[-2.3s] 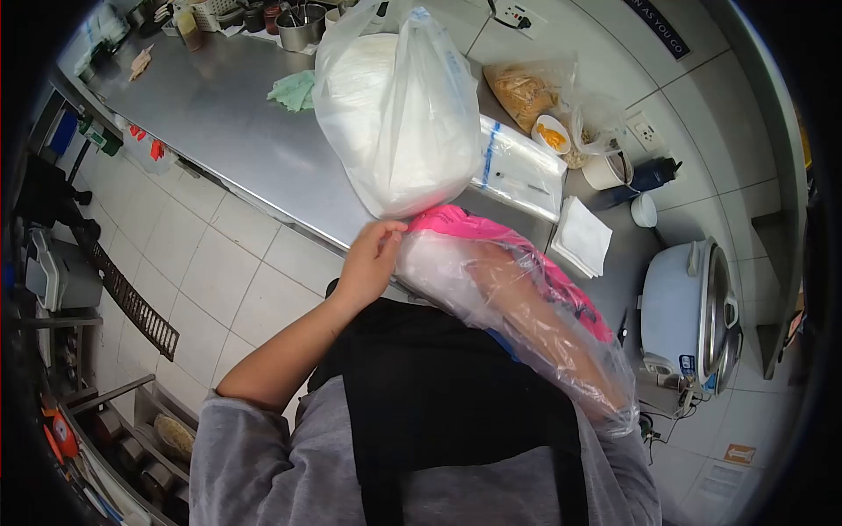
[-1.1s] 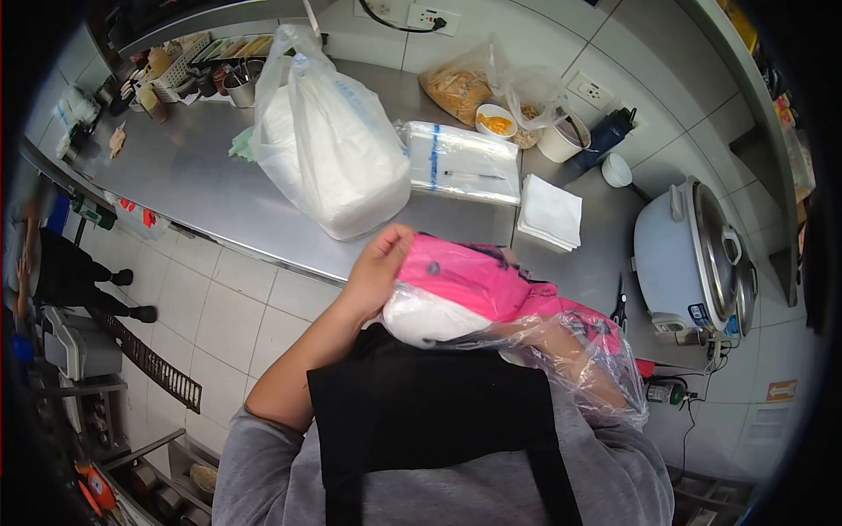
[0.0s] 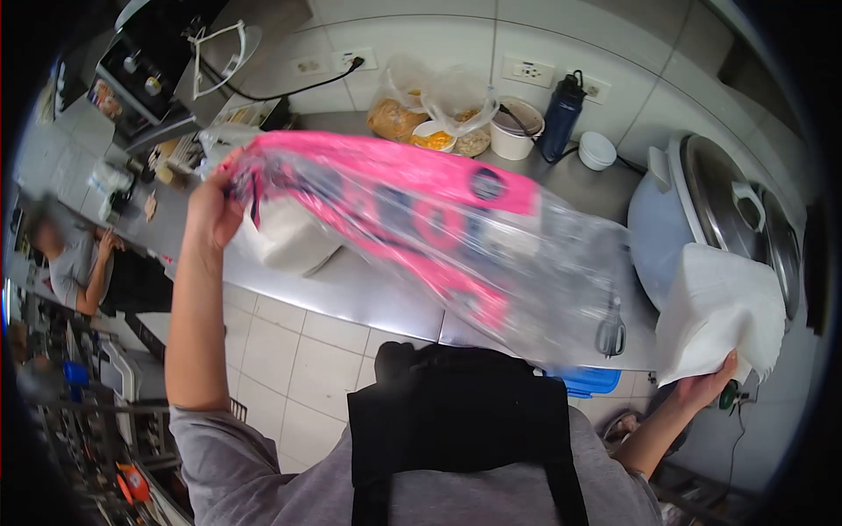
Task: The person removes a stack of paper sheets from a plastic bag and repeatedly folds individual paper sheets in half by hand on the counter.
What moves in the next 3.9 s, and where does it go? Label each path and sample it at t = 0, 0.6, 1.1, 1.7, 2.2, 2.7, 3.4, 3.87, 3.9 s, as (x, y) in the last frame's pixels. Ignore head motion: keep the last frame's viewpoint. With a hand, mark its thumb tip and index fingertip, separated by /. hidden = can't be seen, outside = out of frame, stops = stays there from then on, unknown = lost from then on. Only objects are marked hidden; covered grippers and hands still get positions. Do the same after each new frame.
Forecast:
pink and clear plastic bag: (428, 230) (324, 167) (338, 181) (324, 174) stops
thick stack of white paper sheets: (721, 313) (592, 355) (472, 293) (393, 262) (377, 238) (401, 239) (394, 240) stops
left hand: (228, 166)/(244, 149) (312, 131)/(325, 107) (352, 176)/(353, 156) (356, 267)/(384, 255) (387, 268)/(377, 258) (389, 283)/(405, 250) (390, 268)/(392, 251) (383, 279)/(386, 259) (383, 279)/(384, 260)
right hand: (729, 355)/(723, 330) (612, 375)/(610, 362) (501, 285)/(533, 262) (412, 243)/(438, 219) (461, 290)/(472, 268) (470, 308)/(476, 285) (480, 264)/(484, 243) (481, 261)/(488, 238) (482, 259)/(490, 236)

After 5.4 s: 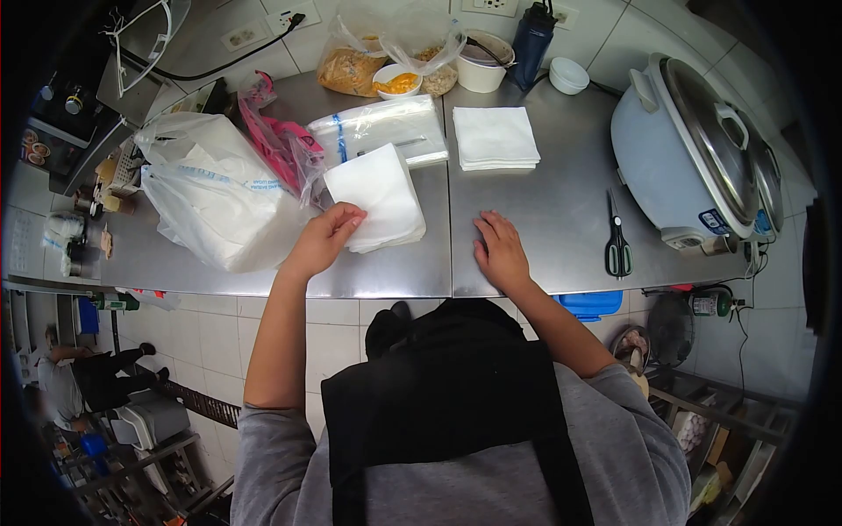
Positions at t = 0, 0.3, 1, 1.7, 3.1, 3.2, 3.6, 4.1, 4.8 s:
thick stack of white paper sheets: (376, 199) (380, 198) (371, 210) (370, 216) (362, 207) stops
white paper sheet: hidden hidden hidden (358, 192) (499, 278) (505, 267) (506, 246) (491, 241) (491, 241)
left hand: (358, 222)/(361, 218) (347, 220)/(375, 204) (356, 262)/(391, 223) (376, 219)/(367, 213) (460, 233)/(456, 225) (464, 227)/(463, 221) (409, 230)/(405, 211) (380, 243)/(373, 234) (372, 234)/(368, 229)
right hand: (478, 243)/(477, 221) (479, 244)/(478, 222) (479, 243)/(479, 222) (479, 243)/(479, 223) (536, 258)/(525, 229) (539, 252)/(532, 227) (480, 268)/(480, 230) (466, 261)/(466, 222) (474, 258)/(478, 235)

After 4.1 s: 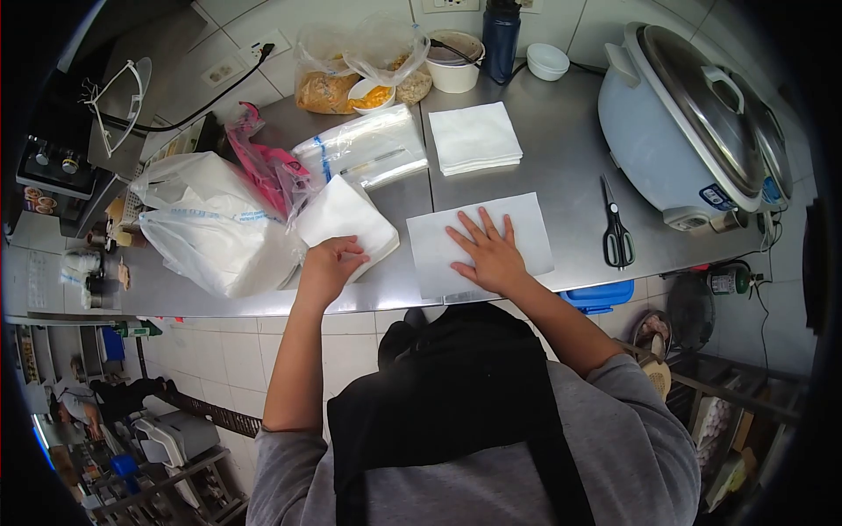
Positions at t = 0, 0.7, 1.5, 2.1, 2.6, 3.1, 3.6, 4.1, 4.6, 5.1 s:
white paper sheet: (343, 220) (337, 224) (492, 279) (481, 255) (498, 253) stops
left hand: (364, 260)/(357, 251) (355, 251)/(351, 247) (435, 243)/(432, 224) (432, 238)/(421, 223) (436, 235)/(429, 234) (444, 229)/(429, 232) (440, 229)/(424, 238) (441, 228)/(424, 237) (443, 226)/(427, 236) (443, 256)/(424, 235)
right hand: (454, 267)/(450, 229) (462, 264)/(462, 240) (535, 258)/(523, 243) (524, 228)/(518, 210) (542, 220)/(543, 194) (547, 218)/(548, 188) (545, 217)/(550, 189) (545, 214)/(551, 189) (547, 213)/(551, 190) (490, 260)/(488, 239)

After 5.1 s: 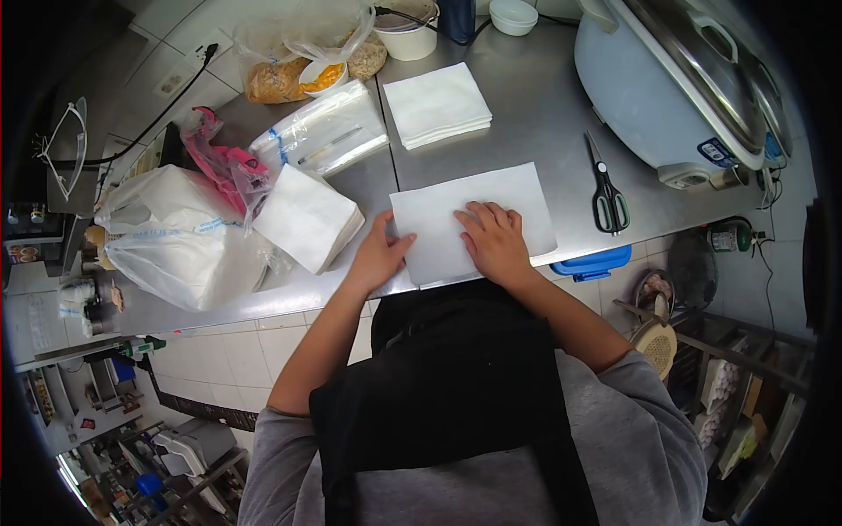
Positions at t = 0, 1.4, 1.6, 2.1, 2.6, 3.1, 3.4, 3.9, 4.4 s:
white paper sheet: (471, 224) (471, 204) (471, 204) (471, 204) (471, 204) hidden hidden hidden hidden
white paper sheet: hidden (341, 229) (399, 292) (474, 252) (462, 240) (470, 227) stops
left hand: (412, 239)/(391, 217) (376, 264)/(378, 254) (397, 274)/(395, 242) (487, 285)/(481, 212) (407, 205)/(404, 200) (405, 216)/(399, 225) (403, 209)/(397, 218) stops
right hand: (466, 237)/(460, 214) (411, 251)/(400, 222) (447, 276)/(428, 263) (495, 226)/(481, 215) (533, 234)/(531, 219) (531, 195)/(538, 176) (528, 197)/(540, 169) (529, 197)/(542, 163) (530, 196)/(544, 160)

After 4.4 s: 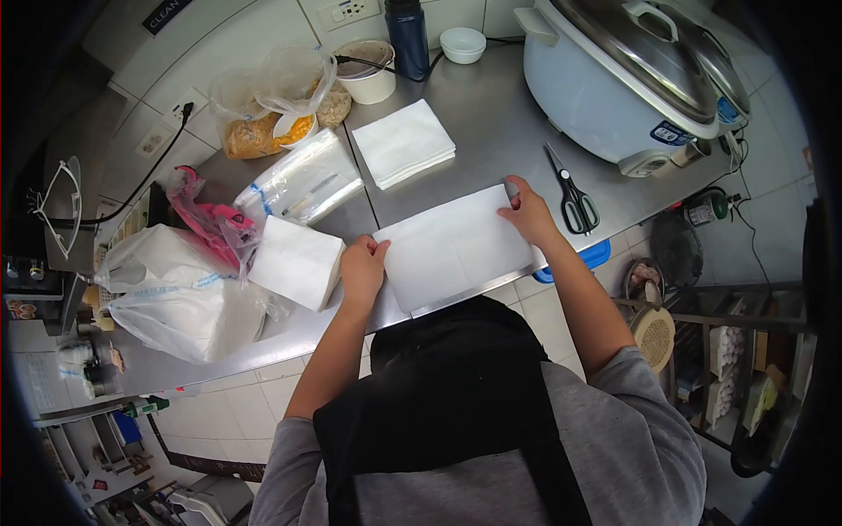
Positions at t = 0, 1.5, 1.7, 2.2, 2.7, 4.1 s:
white paper sheet: (453, 249) (420, 237) (420, 237) hidden hidden hidden
white paper sheet: hidden (315, 262) (371, 298) (441, 252) (444, 238) (428, 216)
left hand: (386, 242)/(376, 252) (354, 289)/(351, 278) (390, 308)/(381, 296) (387, 234)/(386, 224) (380, 231)/(376, 218) (334, 270)/(323, 264)
right hand: (501, 214)/(509, 178) (395, 282)/(384, 245) (432, 276)/(418, 258) (492, 202)/(491, 184) (487, 195)/(486, 175) (422, 276)/(406, 261)

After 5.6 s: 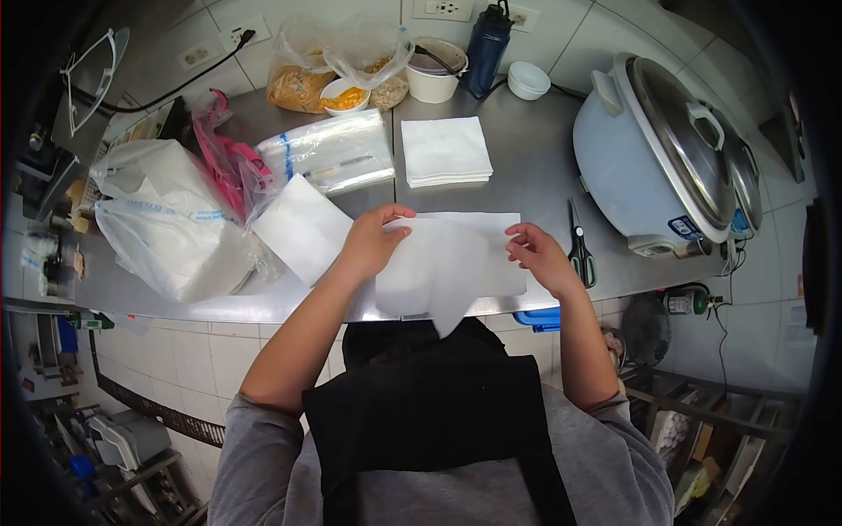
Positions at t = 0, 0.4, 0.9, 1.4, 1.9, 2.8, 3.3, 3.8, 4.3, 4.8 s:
white paper sheet: (443, 270) (440, 265) (457, 255) (454, 255) (454, 254) (454, 248) (454, 248) (454, 248) hidden hidden
white paper sheet: hidden hidden hidden hidden hidden (309, 220) (318, 224) (449, 283) (453, 247) (454, 246)
left hand: (408, 232)/(408, 220) (408, 243)/(404, 218) (400, 232)/(396, 204) (392, 224)/(385, 201) (394, 224)/(389, 199) (340, 250)/(334, 245) (352, 247)/(350, 245) (402, 239)/(402, 227) (401, 217)/(399, 197) (398, 214)/(397, 194)
right hand: (506, 251)/(503, 240) (469, 257)/(500, 224) (509, 239)/(528, 212) (508, 239)/(525, 213) (510, 238)/(527, 212) (422, 280)/(425, 241) (416, 276)/(425, 238) (511, 257)/(506, 244) (510, 226)/(518, 203) (510, 224)/(516, 200)

